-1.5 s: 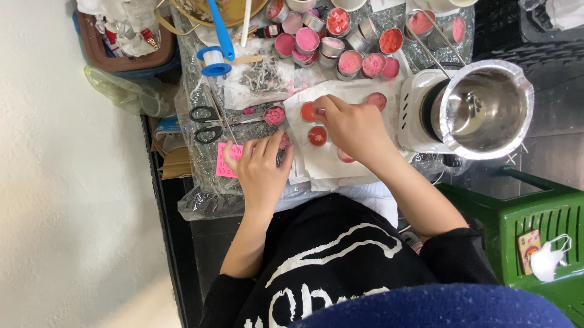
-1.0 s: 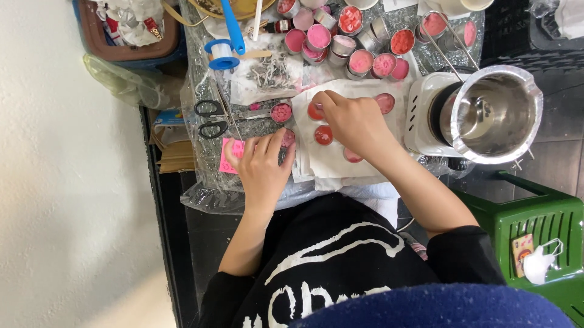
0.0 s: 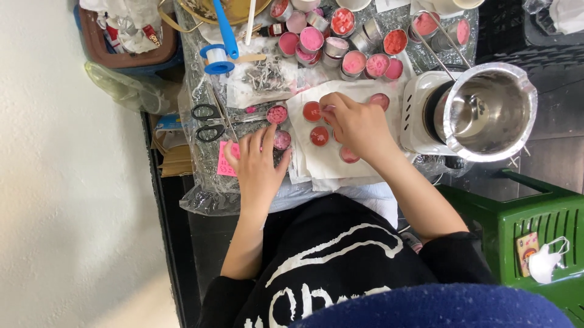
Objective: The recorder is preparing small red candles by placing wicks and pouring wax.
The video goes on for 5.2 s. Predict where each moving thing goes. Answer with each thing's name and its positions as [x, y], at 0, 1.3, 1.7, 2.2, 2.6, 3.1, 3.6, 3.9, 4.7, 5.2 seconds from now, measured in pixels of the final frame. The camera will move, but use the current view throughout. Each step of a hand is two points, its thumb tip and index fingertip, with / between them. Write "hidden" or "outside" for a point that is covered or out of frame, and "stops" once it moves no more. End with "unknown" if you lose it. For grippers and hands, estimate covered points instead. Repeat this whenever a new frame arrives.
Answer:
small metal tin of pale pink wax letters: [281, 140] [303, 145] [310, 148] [311, 150] [311, 149] [303, 146] [285, 143] stops
pink-handled tweezers: [327, 108] [334, 155] [337, 158] [334, 157] [334, 157] [342, 152] [360, 114] [364, 115] stops
left hand: [290, 151]/[272, 127] [309, 155]/[295, 126] [311, 156]/[305, 131] [312, 157]/[306, 132] [312, 156]/[304, 132] [309, 154]/[296, 129] [294, 150]/[275, 127] [294, 148]/[276, 126] [295, 148]/[277, 127] [300, 151]/[279, 128]
right hand: [323, 112]/[327, 106] [327, 157]/[335, 149] [328, 161]/[333, 152] [326, 161]/[329, 150] [326, 161]/[329, 150] [333, 158]/[333, 145] [367, 127]/[359, 114] [372, 122]/[364, 111] [366, 121]/[364, 115] [364, 120]/[367, 114]

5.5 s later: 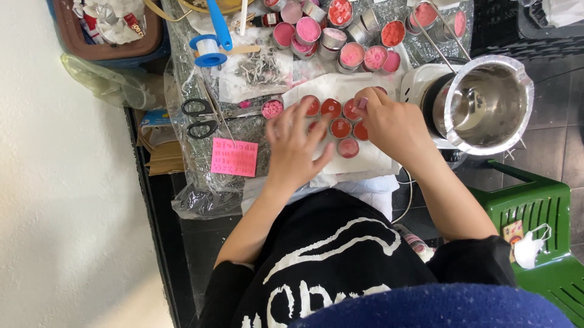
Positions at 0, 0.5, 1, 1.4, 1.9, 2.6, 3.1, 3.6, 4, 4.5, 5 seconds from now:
small metal tin of pale pink wax letters: [280, 133] [280, 133] [280, 133] [280, 133] [280, 133] [280, 133] [292, 140] [303, 147] [305, 147] [298, 143] [276, 133]
pink-handled tweezers: [361, 104] [363, 104] [363, 104] [370, 104] [367, 104] [379, 110] [335, 146] [330, 153] [330, 151] [343, 151] [373, 143]
left hand: [331, 142]/[326, 114] [353, 145]/[355, 113] [354, 142]/[355, 109] [345, 139]/[341, 102] [299, 144]/[283, 114] [289, 145]/[266, 117] [297, 150]/[284, 124] [306, 154]/[292, 130] [307, 155]/[296, 131] [304, 152]/[289, 127] [285, 142]/[264, 118]
right hand: [358, 109]/[363, 104] [358, 111]/[366, 104] [358, 112]/[365, 105] [360, 112]/[368, 105] [361, 110]/[365, 101] [367, 116]/[376, 103] [331, 147]/[337, 141] [321, 156]/[326, 147] [322, 154]/[327, 147] [337, 157]/[343, 149] [368, 145]/[375, 140]

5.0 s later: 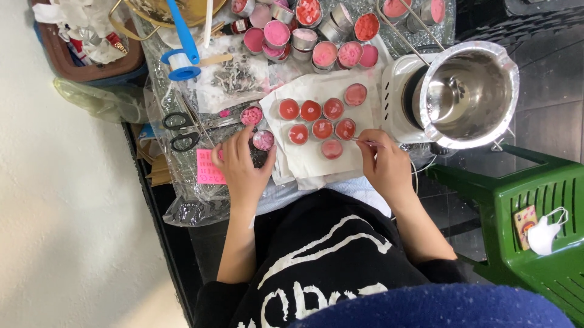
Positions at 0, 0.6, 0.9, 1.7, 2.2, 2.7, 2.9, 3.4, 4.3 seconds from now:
small metal tin of pale pink wax letters: [263, 140] [263, 140] [263, 140] [263, 140] [265, 138] [283, 152] [288, 154] [291, 156] [262, 146]
pink-handled tweezers: [364, 141] [365, 139] [366, 139] [367, 138] [375, 145] [319, 163] [317, 167] [313, 162] [354, 148]
left hand: [275, 147]/[251, 126] [280, 149]/[253, 126] [305, 156]/[288, 132] [295, 156]/[278, 133] [278, 149]/[257, 126] [291, 154]/[270, 136] [294, 159]/[275, 137] [297, 160]/[280, 140] [274, 152]/[250, 130]
right hand: [359, 143]/[366, 138] [357, 140]/[364, 133] [357, 141]/[364, 133] [358, 138]/[365, 132] [364, 142]/[372, 137] [315, 165]/[321, 158] [304, 168]/[307, 160] [300, 165]/[305, 155] [347, 150]/[353, 144]

